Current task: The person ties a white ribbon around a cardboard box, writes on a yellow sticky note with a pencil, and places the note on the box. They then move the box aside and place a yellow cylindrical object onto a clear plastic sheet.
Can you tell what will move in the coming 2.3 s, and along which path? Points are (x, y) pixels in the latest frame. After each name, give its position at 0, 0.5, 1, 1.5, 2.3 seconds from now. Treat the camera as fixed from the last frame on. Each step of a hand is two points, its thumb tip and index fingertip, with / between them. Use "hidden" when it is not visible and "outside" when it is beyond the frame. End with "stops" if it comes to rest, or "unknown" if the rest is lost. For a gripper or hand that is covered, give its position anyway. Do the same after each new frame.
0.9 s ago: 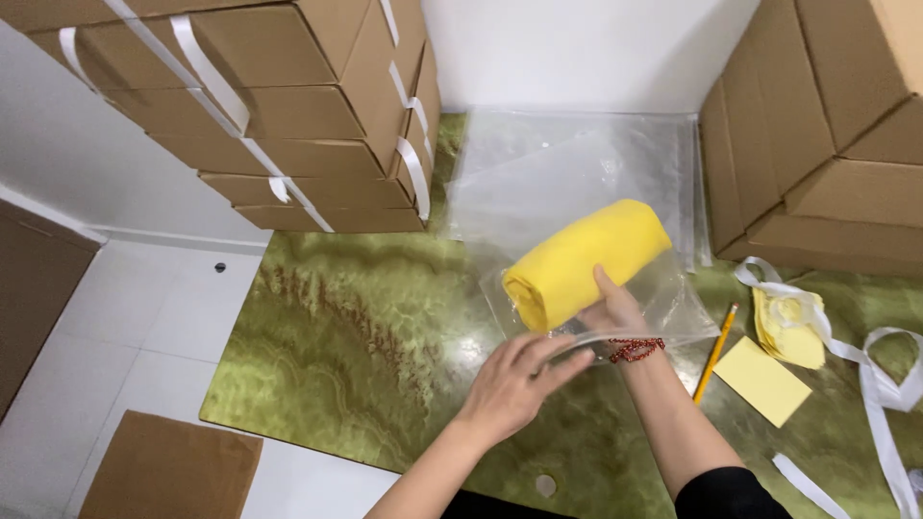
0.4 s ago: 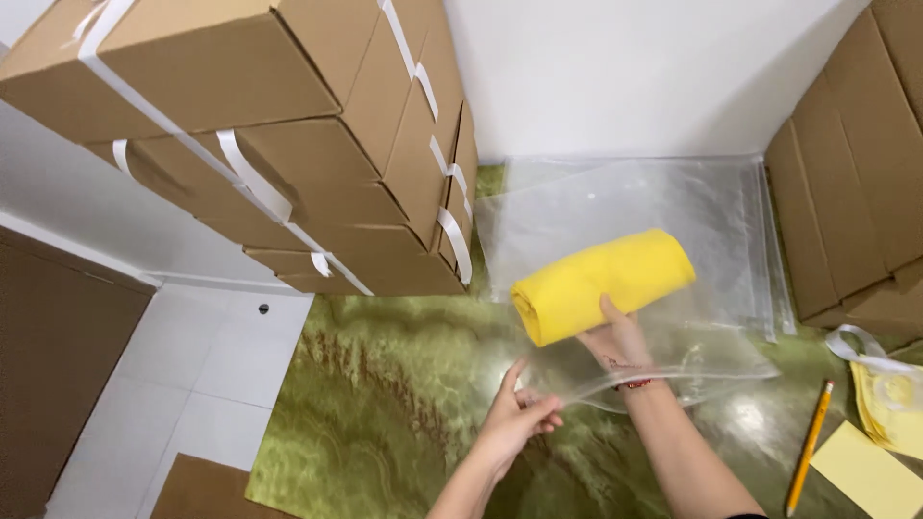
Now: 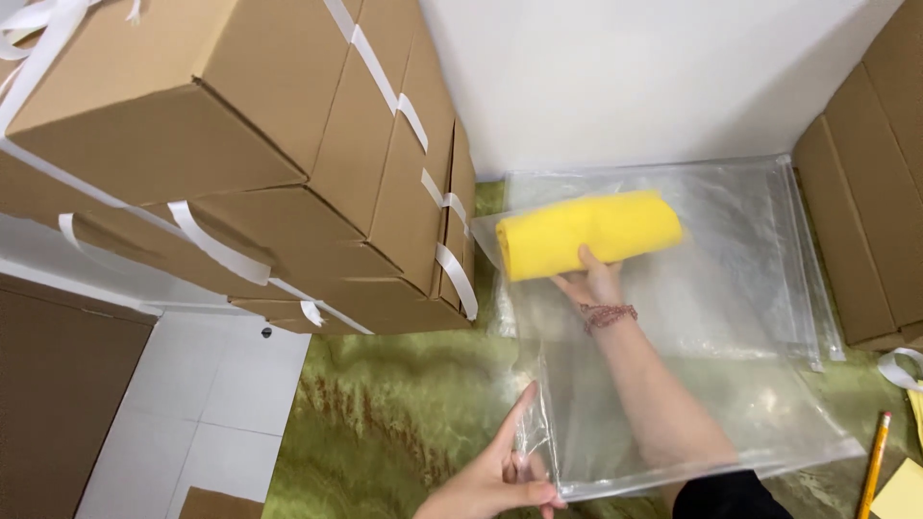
yellow rolled cloth cylinder: (588, 235) (660, 228) stops
clear plastic zip bag: (649, 353) (686, 351) (685, 360) (691, 378) (698, 402)
left hand: (554, 496)/(537, 391) (565, 462)/(547, 397) (574, 460)/(568, 468) (569, 470)/(569, 486) (578, 481)/(581, 508)
right hand: (579, 248)/(603, 232) (644, 258)/(676, 244) (617, 435)/(600, 408) (639, 478)/(624, 442) (583, 518)/(582, 493)

